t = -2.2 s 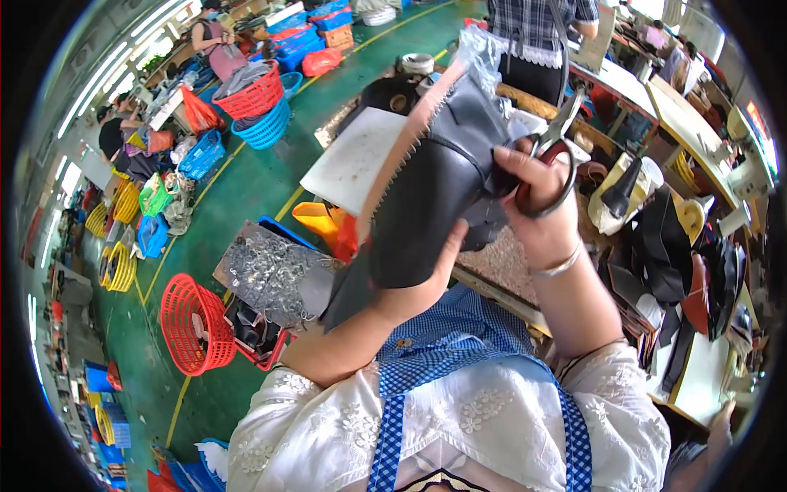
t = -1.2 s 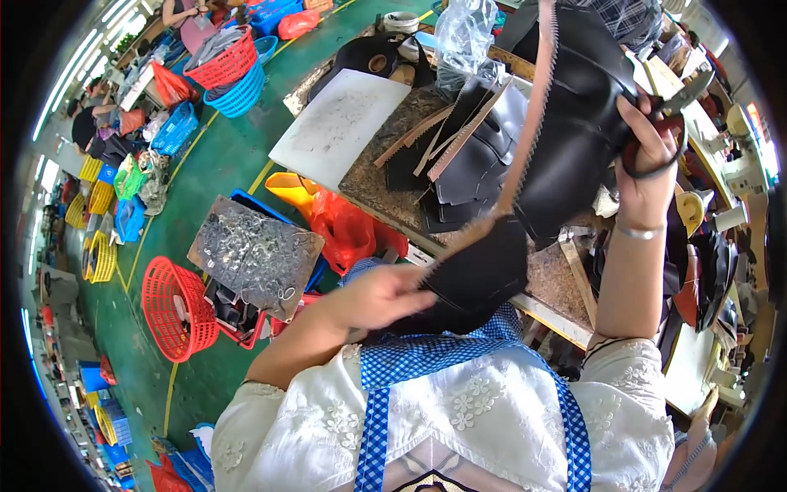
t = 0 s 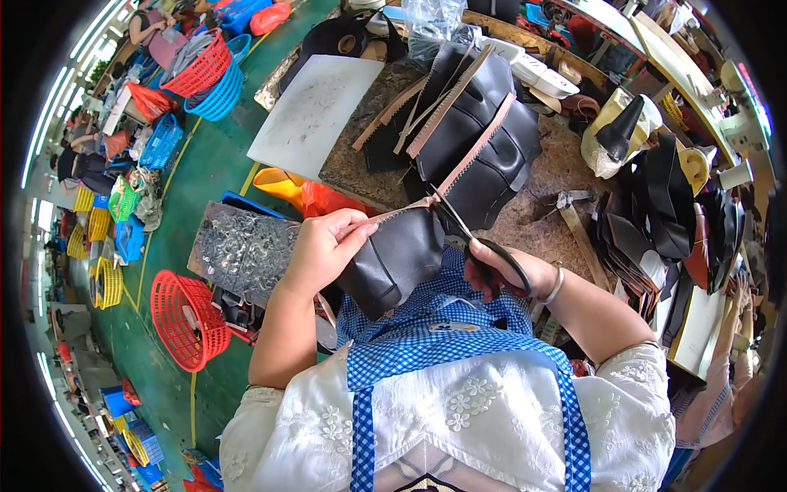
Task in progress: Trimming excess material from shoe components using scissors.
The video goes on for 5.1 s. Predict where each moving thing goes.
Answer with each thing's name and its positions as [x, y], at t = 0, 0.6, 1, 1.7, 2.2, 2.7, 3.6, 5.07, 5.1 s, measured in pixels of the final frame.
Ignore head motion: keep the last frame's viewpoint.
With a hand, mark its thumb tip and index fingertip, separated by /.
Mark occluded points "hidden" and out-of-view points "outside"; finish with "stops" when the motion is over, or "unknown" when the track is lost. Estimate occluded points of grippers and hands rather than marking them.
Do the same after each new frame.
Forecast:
red and black handled scissors: [475, 244] [529, 182] [571, 131] [473, 210] [635, 61] [517, 203] [442, 177] hidden hidden
chain of black leather pieces with tan trim: [396, 256] [436, 166] [430, 232] [378, 225] [496, 150] [419, 208] [323, 183] [653, 52] [650, 42]
left hand: [371, 229]/[370, 225] [368, 239]/[363, 188] [402, 233]/[400, 234] [348, 204]/[354, 211] [363, 317]/[373, 280] [375, 222]/[381, 218] [280, 239]/[304, 213] [406, 352]/[437, 275] [390, 351]/[434, 283]
right hand: [475, 238]/[476, 281] [444, 224]/[446, 173] [545, 126]/[550, 140] [458, 249]/[455, 244] [557, 73]/[548, 37] [517, 196]/[519, 229] [378, 235]/[379, 195] unknown

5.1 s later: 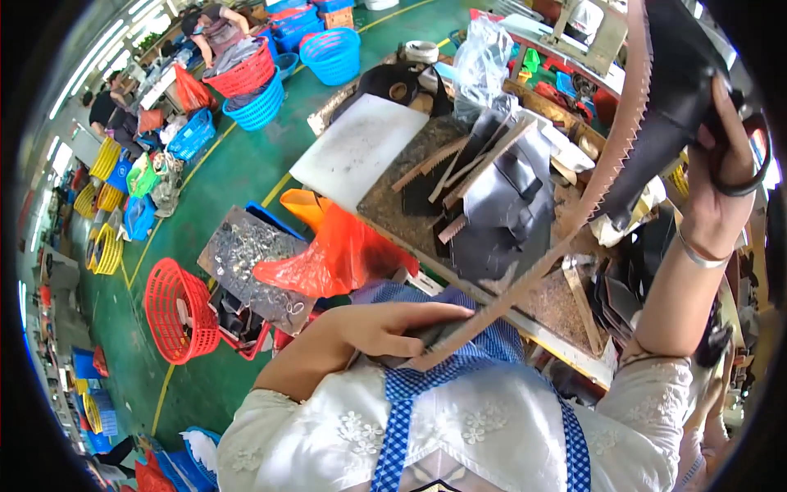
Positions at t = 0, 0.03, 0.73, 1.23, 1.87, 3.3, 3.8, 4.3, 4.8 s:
red and black handled scissors: [742, 135] [740, 132] [529, 241] [513, 220] [568, 143] [603, 104] [515, 214] [502, 202] [486, 235]
chain of black leather pieces with tan trim: [646, 135] [644, 129] [440, 237] [415, 222] [451, 235] [472, 204] [424, 229] [411, 242] [411, 275]
left hand: [427, 357]/[458, 300] [417, 352]/[457, 304] [390, 266]/[398, 245] [376, 260]/[385, 223] [416, 246]/[413, 239] [417, 269]/[424, 242] [396, 235]/[405, 218] [378, 238]/[393, 223] [375, 276]/[377, 251]
right hand: [700, 120]/[706, 90] [696, 115]/[702, 88] [536, 230]/[529, 274] [504, 235]/[498, 248] [554, 141]/[560, 156] [570, 107]/[575, 100] [516, 206]/[515, 248] [499, 198]/[490, 241] [475, 250]/[435, 245]

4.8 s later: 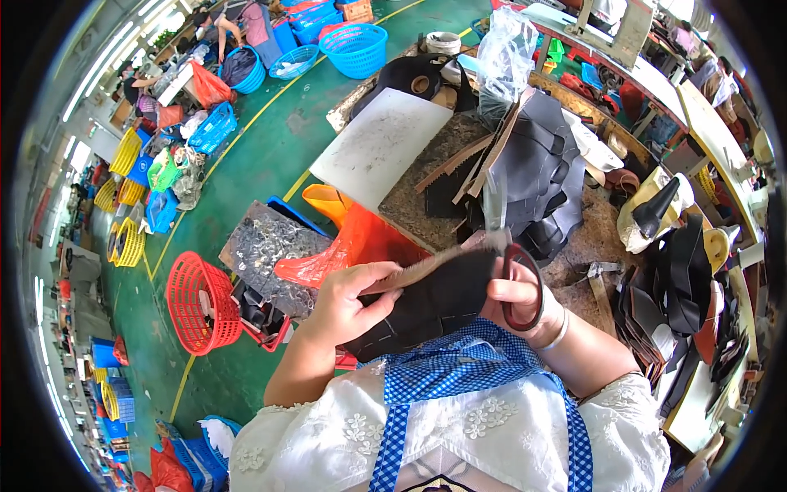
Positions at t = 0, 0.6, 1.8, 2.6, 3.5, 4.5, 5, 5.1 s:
red and black handled scissors: [509, 256] [564, 258] [562, 249] [550, 200] [575, 109] [514, 221] [633, 207] [668, 187]
chain of black leather pieces with tan trim: [430, 295] [451, 286] [466, 232] [486, 201] [473, 221] [453, 242] [521, 239] [503, 232]
left hand: [394, 293]/[396, 268] [405, 296]/[403, 280] [451, 209]/[451, 210] [443, 175]/[447, 170] [439, 249]/[457, 228] [410, 193]/[419, 181] [393, 290]/[399, 322] [396, 302]/[379, 327]
right hand: [497, 273]/[456, 264] [519, 280]/[535, 258] [573, 232]/[560, 279] [509, 235]/[505, 215] [558, 129]/[573, 128] [460, 253]/[472, 211] [595, 174]/[573, 143] [643, 157]/[628, 132]

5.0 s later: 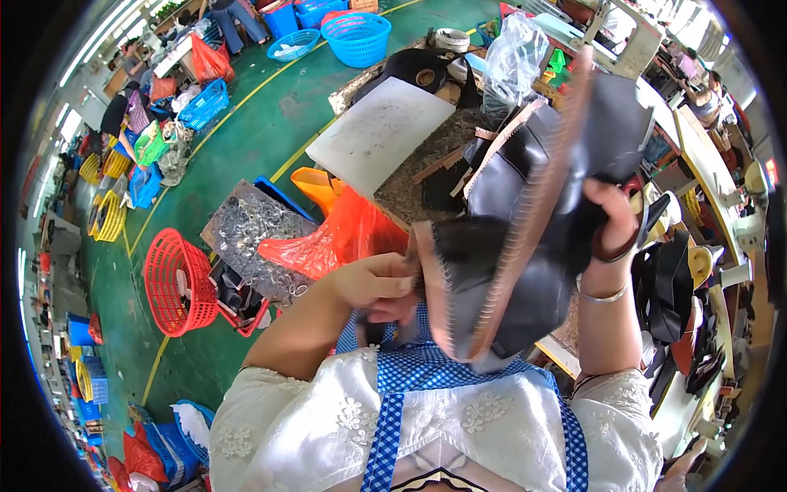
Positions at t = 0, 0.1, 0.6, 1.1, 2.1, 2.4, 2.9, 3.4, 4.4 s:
red and black handled scissors: [633, 215] [666, 201] [649, 140] [630, 133] [544, 246] [648, 139] [540, 242] [568, 247] [608, 315]
chain of black leather pieces with tan trim: [529, 234] [509, 226] [507, 214] [497, 215] [479, 219] [546, 188] [436, 240] [446, 217] [508, 179]
stack of black leather shoe pieces: [504, 166] [504, 166] [504, 166] [504, 166] [504, 166] [504, 166] [504, 166] [504, 166] [521, 207]
left hand: [395, 275]/[397, 309] [393, 289]/[372, 315] [322, 316]/[319, 298] [441, 237]/[437, 240] [447, 200]/[455, 197] [448, 293]/[466, 269] [442, 241]/[431, 229] [425, 214]/[429, 181] [519, 174]/[476, 138]
right hand: [602, 181]/[583, 150] [646, 171]/[634, 147] [616, 124]/[613, 107] [602, 124]/[600, 125] [495, 273]/[497, 257] [615, 130]/[608, 113] [544, 234]/[537, 281] [546, 263]/[553, 274] [547, 261]/[567, 242]

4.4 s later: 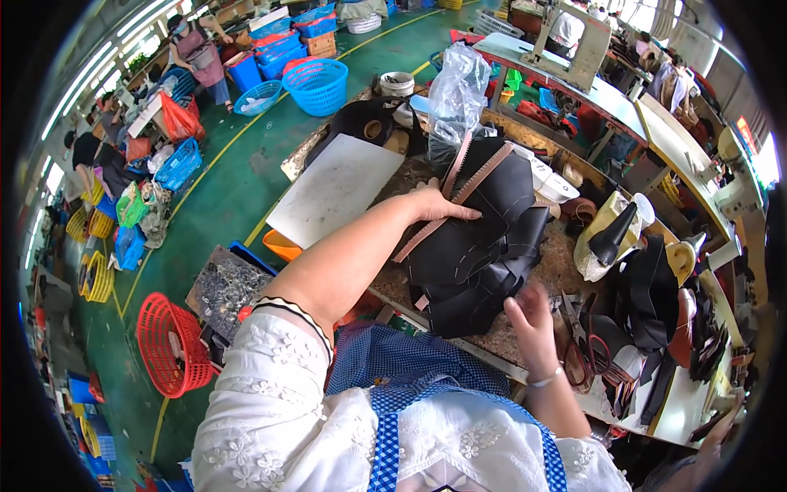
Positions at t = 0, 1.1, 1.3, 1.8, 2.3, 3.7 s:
chain of black leather pieces with tan trim: [467, 221] [310, 235] [198, 404] [278, 393] [294, 374] [262, 386]
stack of black leather shoe pieces: [480, 252] [262, 233] [196, 391] [279, 391] [297, 374] [262, 386]
red rectangular plastic crate: [227, 356] [227, 356] [227, 356] [227, 356] [227, 356] [195, 415]
long chain of black leather pieces with tan trim: [226, 349] [226, 349] [226, 349] [226, 349] [226, 349] [196, 400]
left hand: [474, 219]/[431, 184] [275, 336]/[269, 289] [209, 411]/[203, 402] [290, 405]/[289, 404] [271, 357]/[274, 361] [249, 433]/[247, 431]
right hand: [510, 304]/[532, 280] [371, 323]/[381, 250] [340, 296]/[327, 264] [301, 203]/[284, 182] [297, 188]/[298, 164] [295, 221]/[291, 192]

